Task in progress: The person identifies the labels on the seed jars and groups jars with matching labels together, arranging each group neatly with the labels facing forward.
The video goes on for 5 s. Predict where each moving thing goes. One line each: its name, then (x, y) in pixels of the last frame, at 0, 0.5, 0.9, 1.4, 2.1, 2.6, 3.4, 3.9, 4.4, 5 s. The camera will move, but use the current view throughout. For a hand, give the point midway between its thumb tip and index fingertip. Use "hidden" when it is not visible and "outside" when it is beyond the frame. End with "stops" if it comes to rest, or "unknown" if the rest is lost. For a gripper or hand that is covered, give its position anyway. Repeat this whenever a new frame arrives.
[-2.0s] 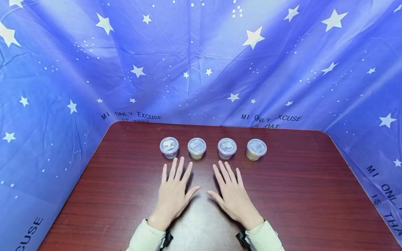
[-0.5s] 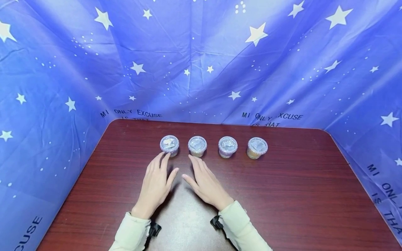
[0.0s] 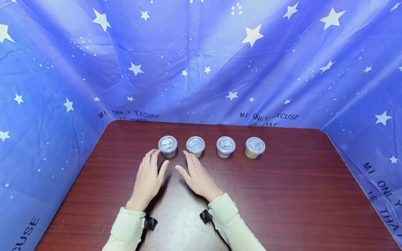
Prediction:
clear seed jar with purple label: (168, 146) (168, 146) (168, 146) (168, 146) (168, 146) (166, 146) (163, 146) (165, 149) (170, 152) (176, 155)
left hand: (165, 156) (160, 150) (159, 146) (160, 144) (162, 145) (161, 144) (157, 145) (158, 146) (163, 149) (169, 152)
right hand: (183, 159) (179, 153) (178, 150) (178, 147) (176, 146) (175, 146) (172, 147) (173, 149) (177, 151) (184, 154)

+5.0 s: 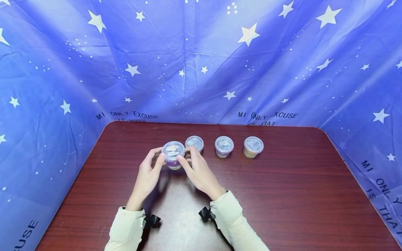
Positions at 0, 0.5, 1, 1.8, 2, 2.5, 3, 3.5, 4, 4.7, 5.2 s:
clear seed jar with purple label: (174, 155) (181, 158) (189, 161) (200, 166) (202, 167) (204, 168) stops
left hand: (167, 152) (175, 154) (184, 156) (197, 162) (200, 165) (203, 165) (202, 164) (203, 164) (201, 164) (202, 164) (207, 163)
right hand: (182, 155) (190, 158) (198, 161) (209, 165) (210, 166) (213, 167) (216, 166) (215, 163) (214, 161) stops

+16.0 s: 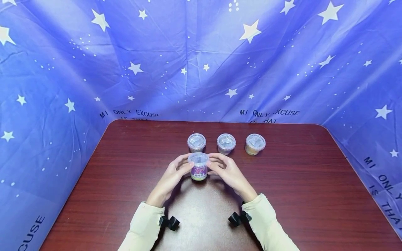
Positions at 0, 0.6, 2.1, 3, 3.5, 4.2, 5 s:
left hand: (196, 160) (196, 165) (192, 163) (190, 145) (190, 143) (193, 144) (192, 140)
right hand: (209, 160) (208, 166) (210, 162) (208, 148) (207, 145) (205, 143) (206, 140)

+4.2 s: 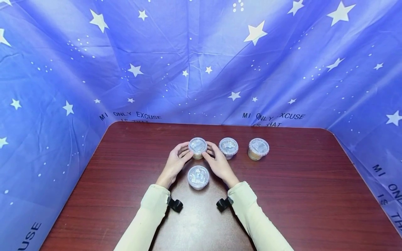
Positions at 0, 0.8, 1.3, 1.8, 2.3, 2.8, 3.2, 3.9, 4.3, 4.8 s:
clear seed jar with yellow label: (197, 149) (198, 146) (200, 148) (202, 153) (205, 158) stops
left hand: (194, 148) (193, 144) (195, 144) (196, 148) (199, 152) (201, 151) (203, 152) (206, 151) stops
right hand: (206, 147) (207, 144) (211, 144) (215, 148) (217, 150) (218, 150) (218, 150) (217, 152) (220, 151) (220, 149)

